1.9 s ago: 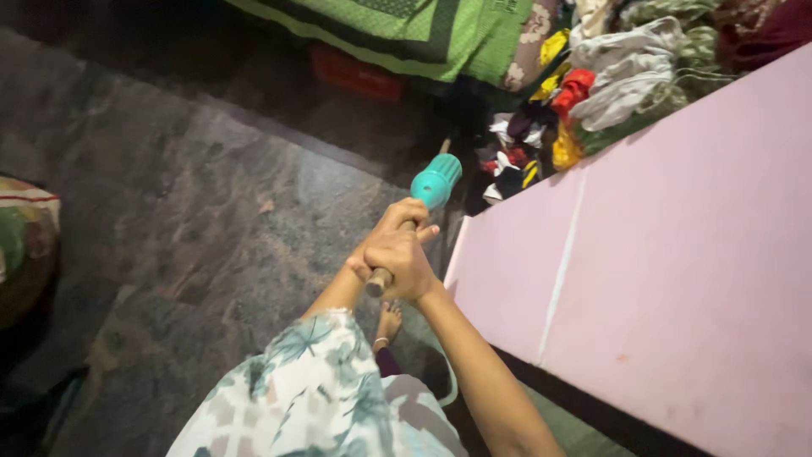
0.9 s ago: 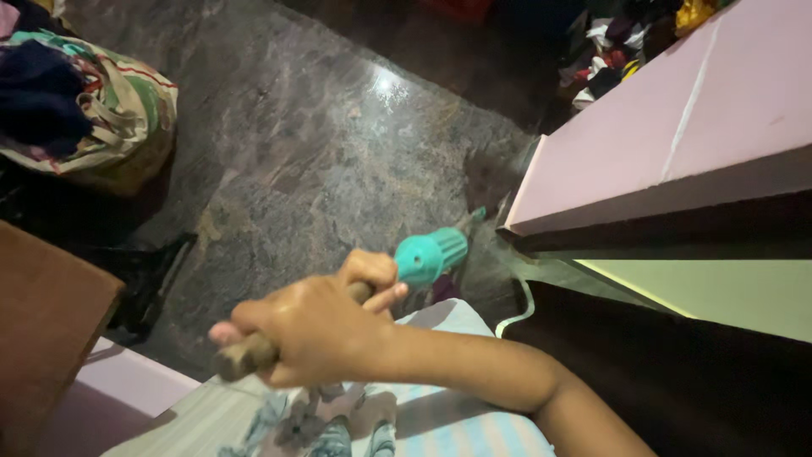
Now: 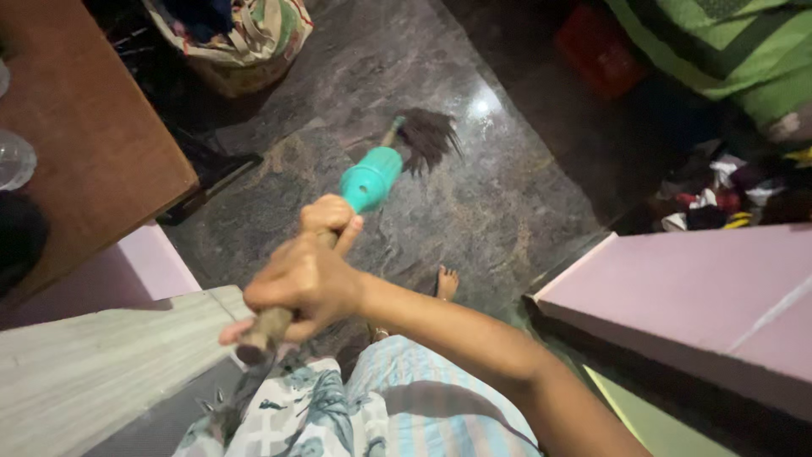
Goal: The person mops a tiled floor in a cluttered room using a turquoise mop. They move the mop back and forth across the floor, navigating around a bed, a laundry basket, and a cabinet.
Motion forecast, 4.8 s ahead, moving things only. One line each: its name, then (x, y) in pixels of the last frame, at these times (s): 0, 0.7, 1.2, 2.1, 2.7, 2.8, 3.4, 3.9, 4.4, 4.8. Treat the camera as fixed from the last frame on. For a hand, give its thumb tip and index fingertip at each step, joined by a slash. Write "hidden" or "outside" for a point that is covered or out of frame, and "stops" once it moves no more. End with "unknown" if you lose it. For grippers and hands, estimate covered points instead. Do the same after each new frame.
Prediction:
string mop with wooden handle and turquoise wringer: (370, 179) (489, 169) (546, 234) (381, 186) (376, 185) (375, 186) (404, 191) (425, 51) (445, 32) (467, 100)
left hand: (363, 228)/(344, 240) (478, 219)/(464, 233) (481, 238)/(486, 248) (456, 197)/(453, 190) (446, 205)/(432, 194) (444, 207)/(433, 194) (473, 211)/(452, 221) (461, 91)/(448, 102) (478, 68)/(465, 82) (514, 130)/(500, 135)
right hand: (252, 329)/(271, 312) (410, 327)/(439, 326) (426, 265)/(467, 286) (424, 218)/(443, 234) (395, 227)/(437, 248) (395, 228)/(435, 249) (448, 267)/(474, 285) (448, 102)/(473, 118) (481, 70)/(499, 86) (520, 135)/(552, 154)

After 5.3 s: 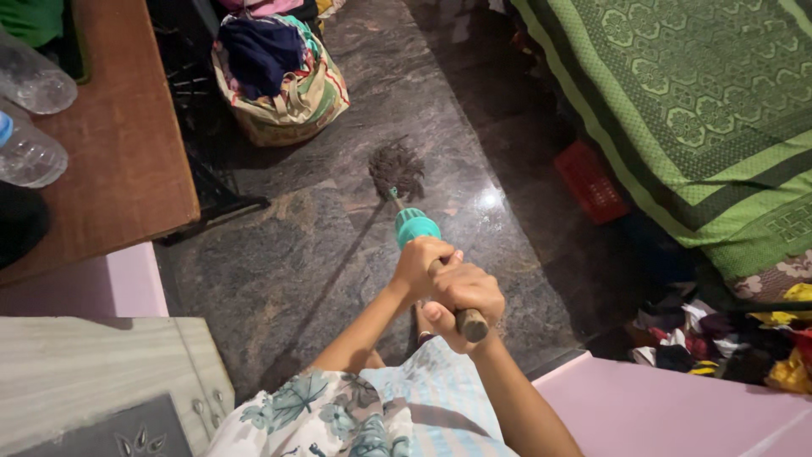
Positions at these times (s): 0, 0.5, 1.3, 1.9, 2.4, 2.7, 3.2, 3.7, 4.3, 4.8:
string mop with wooden handle and turquoise wringer: (416, 227) (420, 158) (447, 101) (516, 194) (512, 175) (492, 130) (488, 117) (602, 181) (587, 194) (525, 138)
left hand: (460, 254)/(445, 263) (451, 196)/(436, 206) (467, 138)/(453, 146) (567, 221)/(560, 219) (576, 183)/(562, 194) (544, 146)/(535, 153) (529, 127)/(518, 132) (642, 170)/(630, 186) (623, 173)/(613, 187) (561, 136)/(553, 143)
right hand: (425, 303)/(454, 315) (419, 222)/(442, 232) (451, 162)/(474, 164) (650, 207)/(657, 226) (655, 173)/(653, 193) (609, 123)/(613, 141) (597, 97)/(601, 114) (789, 167)/(777, 175) (755, 179)/(736, 182) (653, 121)/(648, 126)

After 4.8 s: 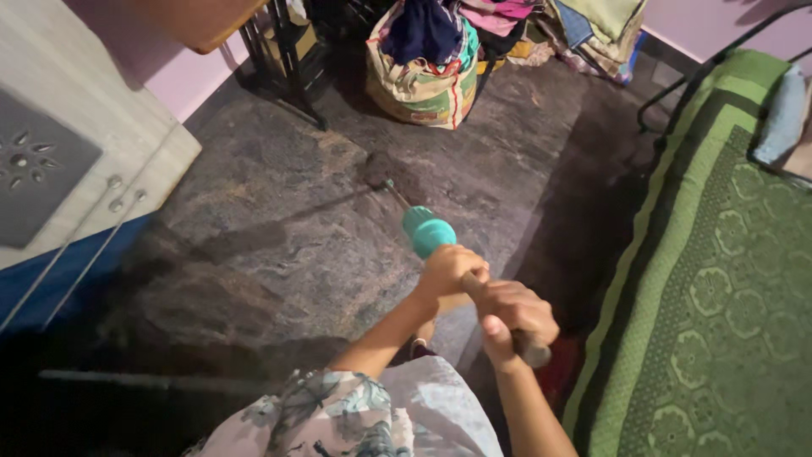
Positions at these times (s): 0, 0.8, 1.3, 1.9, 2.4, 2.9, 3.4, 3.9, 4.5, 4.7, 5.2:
string mop with wooden handle and turquoise wringer: (429, 232) (463, 196) (496, 269) (468, 170) (425, 86) (457, 157) (527, 289) (493, 275) (383, 159) (374, 148) (473, 214)
left hand: (487, 280)/(477, 278) (512, 240)/(504, 240) (567, 290)/(548, 300) (520, 188)/(506, 202) (460, 124)/(451, 134) (485, 185)/(474, 198) (571, 287)/(556, 303) (528, 269)/(518, 290) (424, 186)/(421, 201) (414, 175)/(410, 187) (523, 205)/(518, 224)
right hand: (491, 319)/(502, 328) (531, 260)/(543, 277) (627, 348)/(628, 357) (546, 214)/(565, 224) (460, 151)/(479, 152) (483, 261)/(504, 249) (661, 394)/(681, 370) (610, 396)/(617, 361) (445, 252)/(455, 233) (422, 233)/(438, 212) (597, 285)/(620, 257)

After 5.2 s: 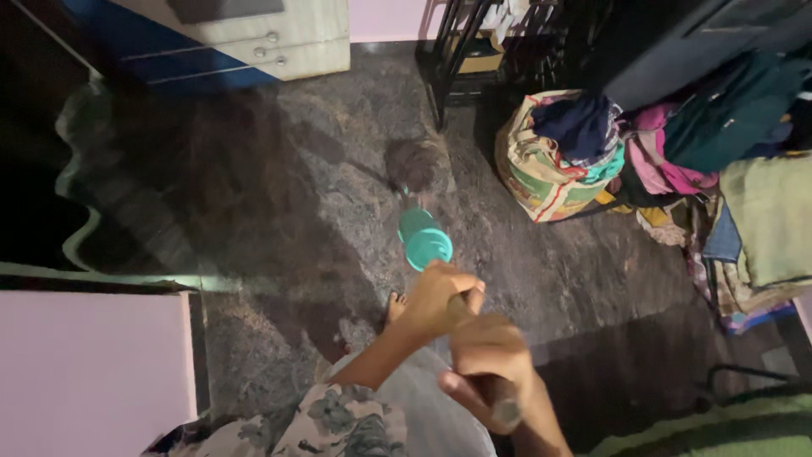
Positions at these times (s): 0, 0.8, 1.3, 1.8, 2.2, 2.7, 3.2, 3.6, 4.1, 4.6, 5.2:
string mop with wooden handle and turquoise wringer: (425, 241) (428, 188) (449, 64) (450, 62) (440, 140) (429, 227) (423, 174) (444, 88) (449, 66) (438, 166) (448, 209)
left hand: (482, 286)/(465, 298) (479, 235)/(462, 245) (474, 126)/(468, 127) (475, 121)/(466, 122) (466, 194)/(451, 197) (481, 277)/(461, 278) (456, 235)/(441, 237) (465, 160)/(456, 158) (464, 130)/(453, 126) (460, 223)/(442, 226) (482, 266)/(473, 267)
right hand: (441, 380)/(485, 380) (447, 288)/(465, 288) (456, 137)/(473, 145) (458, 132)/(474, 137) (435, 227)/(449, 231) (466, 321)/(483, 336) (430, 270)/(444, 280) (453, 162)/(472, 170) (445, 132)/(464, 136) (422, 267)/(448, 271) (461, 317)/(485, 319)

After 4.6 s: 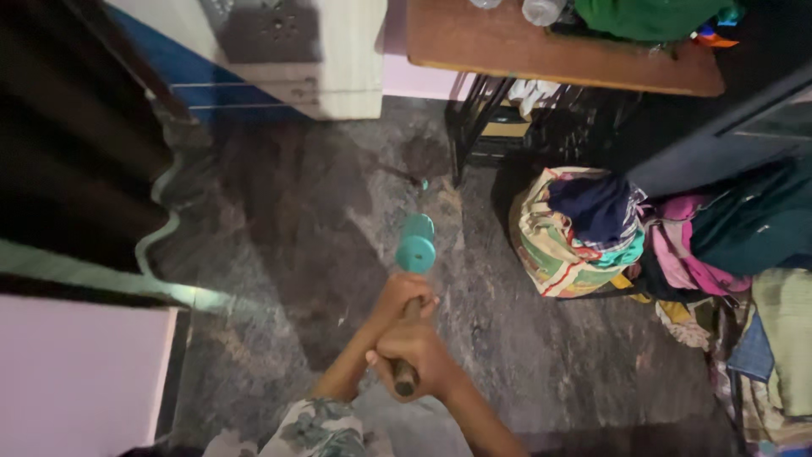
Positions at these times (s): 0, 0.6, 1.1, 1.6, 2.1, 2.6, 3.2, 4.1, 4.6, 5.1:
string mop with wooden handle and turquoise wringer: (416, 245) (412, 296) (452, 196) (453, 126) (438, 197) (403, 334) (424, 242) (389, 224) (395, 349) (374, 307)
left hand: (435, 303)/(417, 303) (446, 359)/(437, 358) (482, 261)/(475, 260) (469, 183)/(466, 180) (468, 265)/(464, 261) (474, 417)/(464, 401) (491, 311)/(485, 307) (452, 284)/(449, 281) (498, 409)/(490, 404) (461, 365)/(449, 364)
right hand: (372, 354)/(398, 365) (390, 432)/(419, 436) (460, 279)/(478, 292) (450, 181)/(467, 190) (447, 278)/(462, 288) outside (513, 333)/(513, 343) (457, 305)/(459, 301) outside (460, 430)/(468, 424)

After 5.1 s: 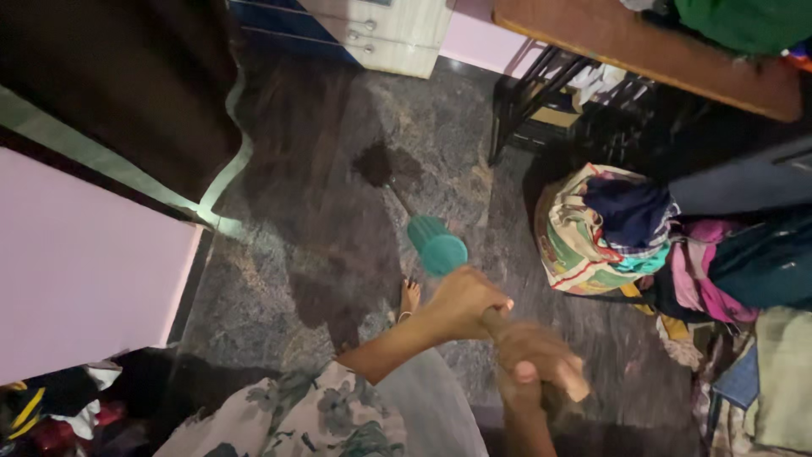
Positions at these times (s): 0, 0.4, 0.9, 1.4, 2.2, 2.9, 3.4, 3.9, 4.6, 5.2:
string mop with wooden handle and turquoise wringer: (436, 246) (446, 149) (439, 103) (445, 208) (407, 249) (364, 79) (334, 83) (313, 232) (293, 162) (259, 55)
left hand: (502, 319)/(491, 315) (494, 207)/(481, 213) (464, 167)/(460, 163) (513, 267)/(506, 266) (499, 285)/(487, 287) (437, 113)/(428, 120) (400, 132)/(393, 132) (427, 273)/(416, 272) (391, 202)/(379, 209) (324, 99)/(320, 107)
right hand: (519, 365)/(520, 364) (498, 226)/(495, 233) (458, 165)/(459, 162) (556, 293)/(557, 298) (525, 329)/(525, 341) (447, 92)/(451, 106) (388, 122)/(390, 129) (410, 315)/(423, 317) (375, 227)/(393, 231) (310, 96)/(314, 100)

